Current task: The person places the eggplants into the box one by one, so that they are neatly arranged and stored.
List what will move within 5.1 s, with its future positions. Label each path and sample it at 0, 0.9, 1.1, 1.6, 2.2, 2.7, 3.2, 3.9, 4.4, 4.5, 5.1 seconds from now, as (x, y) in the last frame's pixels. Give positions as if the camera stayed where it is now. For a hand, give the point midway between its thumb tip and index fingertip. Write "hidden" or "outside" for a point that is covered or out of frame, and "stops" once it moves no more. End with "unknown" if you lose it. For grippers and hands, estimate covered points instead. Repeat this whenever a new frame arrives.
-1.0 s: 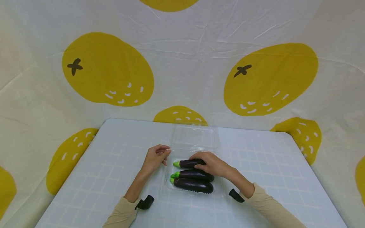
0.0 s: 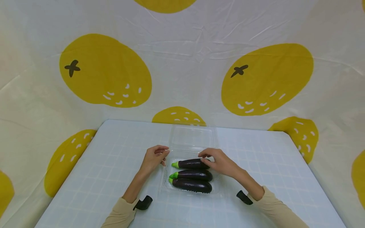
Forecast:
clear plastic box's hinged lid: (193, 137) (193, 137) (193, 137) (193, 137) (193, 137) (194, 137) (195, 130) (196, 128) (196, 130) (196, 131) (197, 141)
left hand: (168, 151) (168, 151) (167, 151) (166, 146) (169, 142) (169, 143) (169, 143) (169, 143) (167, 142) stops
right hand: (200, 160) (214, 153) (217, 153) (220, 148) (218, 145) (218, 145) (219, 144) (221, 144) (221, 147) (221, 147) (222, 153)

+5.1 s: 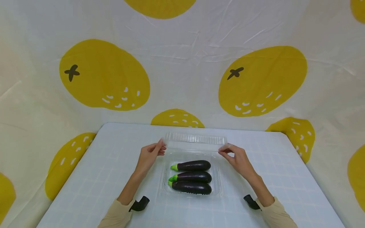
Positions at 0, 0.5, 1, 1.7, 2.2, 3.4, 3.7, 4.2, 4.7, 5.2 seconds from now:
clear plastic box's hinged lid: (194, 142) (193, 152) (193, 160) (192, 165) stops
left hand: (163, 145) (163, 150) (163, 155) (164, 156) (162, 159) (161, 186) stops
right hand: (220, 154) (223, 155) (223, 161) (220, 163) (221, 167) (223, 189) (223, 193) (222, 194) (222, 195) (225, 192)

